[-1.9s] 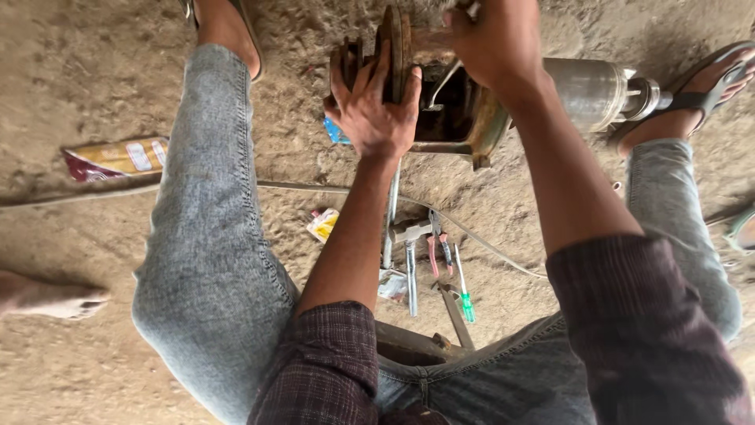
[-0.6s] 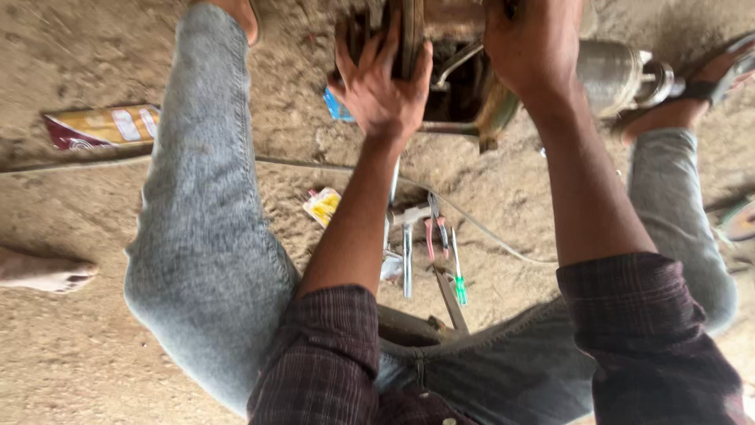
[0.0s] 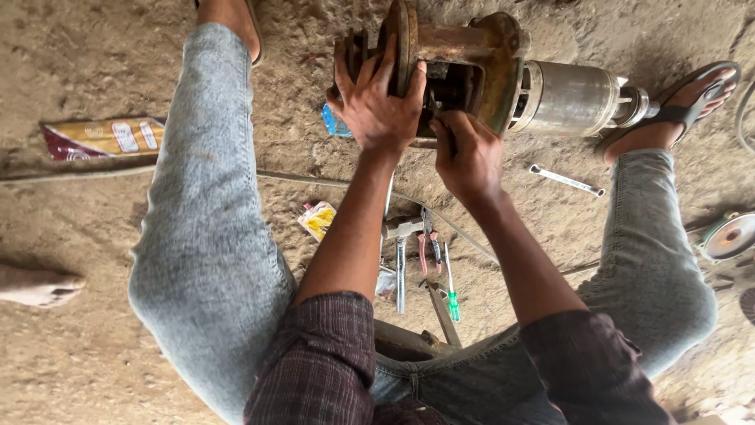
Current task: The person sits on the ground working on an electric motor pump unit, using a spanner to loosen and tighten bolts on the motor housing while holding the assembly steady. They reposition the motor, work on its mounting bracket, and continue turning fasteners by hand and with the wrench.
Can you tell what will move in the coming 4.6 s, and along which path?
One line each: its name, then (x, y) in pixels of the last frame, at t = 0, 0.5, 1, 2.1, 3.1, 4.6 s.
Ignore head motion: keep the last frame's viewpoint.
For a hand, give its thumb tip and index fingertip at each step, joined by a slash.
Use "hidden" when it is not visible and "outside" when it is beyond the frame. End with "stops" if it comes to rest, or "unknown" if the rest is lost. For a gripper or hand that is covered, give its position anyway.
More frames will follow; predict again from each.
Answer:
offset steel ring spanner: (439, 114) (463, 70) (468, 90) (467, 85) (464, 79) hidden
right hand: (443, 116)/(440, 123) (474, 1)/(478, 16) (480, 67)/(474, 70) (476, 45)/(474, 53) (475, 38)/(476, 45) (434, 94)/(427, 106)

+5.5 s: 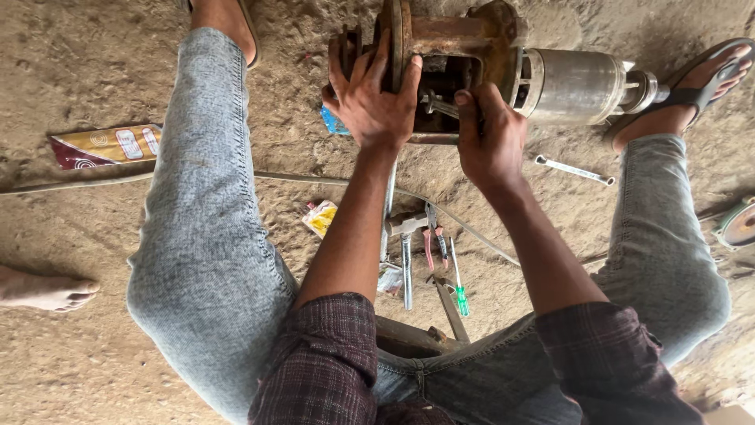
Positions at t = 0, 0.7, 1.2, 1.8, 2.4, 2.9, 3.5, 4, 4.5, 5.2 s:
offset steel ring spanner: (455, 112) (473, 85) (487, 63) (432, 115) (476, 51) (440, 114) (470, 54) (444, 115) (445, 58) (438, 117)
left hand: (420, 61)/(389, 30) (418, 60)/(389, 34) (408, 55)/(390, 33) (406, 52)/(387, 31) stops
right hand: (467, 93)/(468, 109) (455, 52)/(446, 72) (511, 14)/(509, 42) (427, 127)/(429, 140) (489, 3)/(480, 16) (447, 122)/(442, 137) outside/(471, 34) (449, 118)/(443, 133) outside/(456, 21) (438, 120)/(435, 136)

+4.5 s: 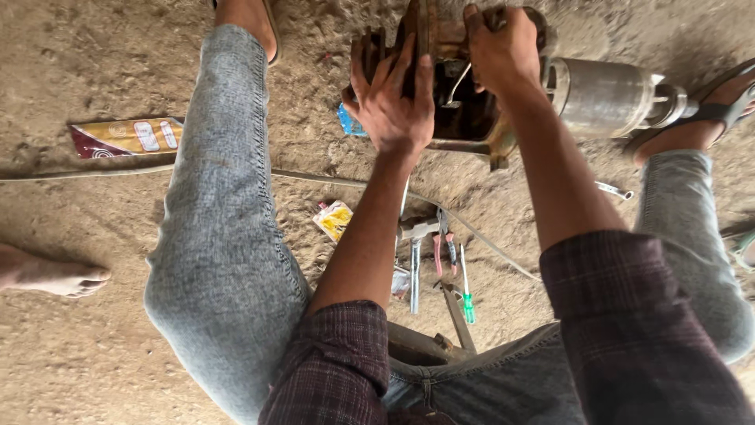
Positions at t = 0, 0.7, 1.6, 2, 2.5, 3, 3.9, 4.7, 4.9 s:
offset steel ring spanner: (467, 68) (457, 126) (479, 76) (464, 116) (456, 114) (489, 66) (459, 63) (457, 117) (457, 115)
right hand: (475, 5)/(480, 32) (457, 130)/(452, 146) (484, 36)/(482, 39) (469, 118)/(457, 126) (456, 116)/(443, 127) (502, 35)/(491, 42) (464, 22)/(460, 19) (457, 120)/(453, 144) (471, 48)/(462, 77)

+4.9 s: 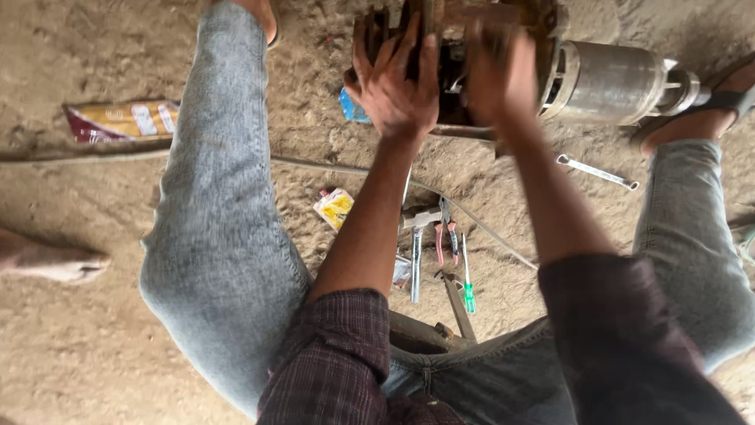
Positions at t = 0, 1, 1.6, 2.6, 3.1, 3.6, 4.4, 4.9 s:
offset steel ring spanner: (464, 103) (462, 97) hidden hidden (475, 94) (462, 99) (443, 107) (452, 57)
left hand: (434, 41)/(417, 18) (432, 32)/(416, 2) (435, 40)/(417, 14) (434, 32)/(417, 12) (429, 37)/(413, 13) (413, 39)/(402, 20) (397, 40)/(388, 19) (407, 44)/(398, 22)
right hand: (481, 33)/(470, 63) (465, 97)/(457, 118) (514, 76)/(515, 59) (516, 55)/(497, 71) (463, 90)/(456, 104) (503, 23)/(489, 42) (437, 117)/(441, 124) (464, 8)/(458, 25)

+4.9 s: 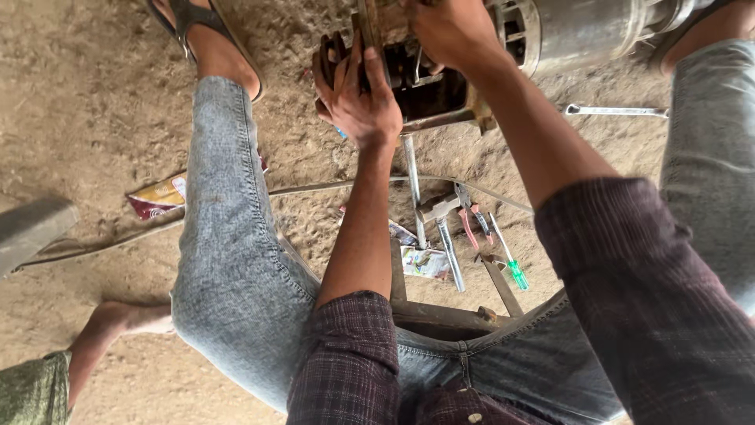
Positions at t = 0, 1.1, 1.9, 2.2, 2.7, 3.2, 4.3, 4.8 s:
offset steel ring spanner: (421, 50) (435, 55) (422, 62) (428, 54) (425, 94) (427, 51) (420, 55) (433, 109)
right hand: (415, 0)/(417, 17) (428, 7)/(430, 38) outside/(417, 1) (420, 10)/(426, 28) (420, 96)/(427, 111) (410, 10)/(429, 25) (414, 23)/(416, 4) (432, 115)/(431, 126)

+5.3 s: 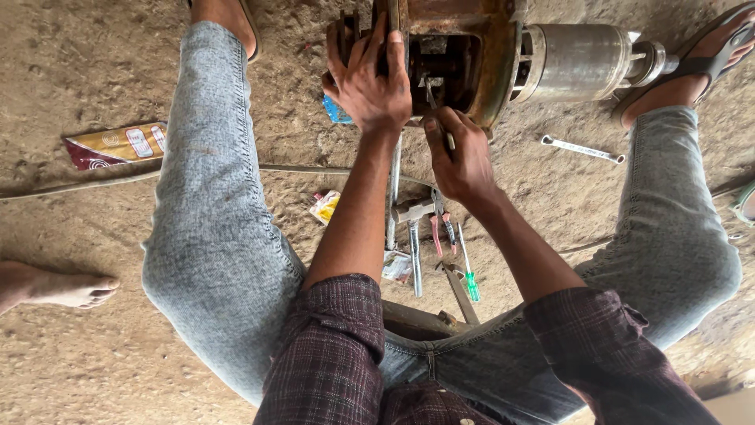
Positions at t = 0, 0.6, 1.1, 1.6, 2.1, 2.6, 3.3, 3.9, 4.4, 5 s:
offset steel ring spanner: (434, 109) hidden hidden (469, 55) (432, 107) (444, 31) (441, 107) (441, 105) (449, 76) (458, 44)
left hand: (397, 36)/(384, 16) (398, 39)/(381, 27) (401, 44)/(385, 33) (400, 41)/(385, 18) (401, 36)/(385, 13) (403, 40)/(386, 20) (401, 35)/(385, 17) (401, 37)/(387, 19) (400, 37)/(384, 14) (396, 44)/(383, 22)
right hand: (432, 120)/(426, 124) (443, 58)/(428, 82) unknown

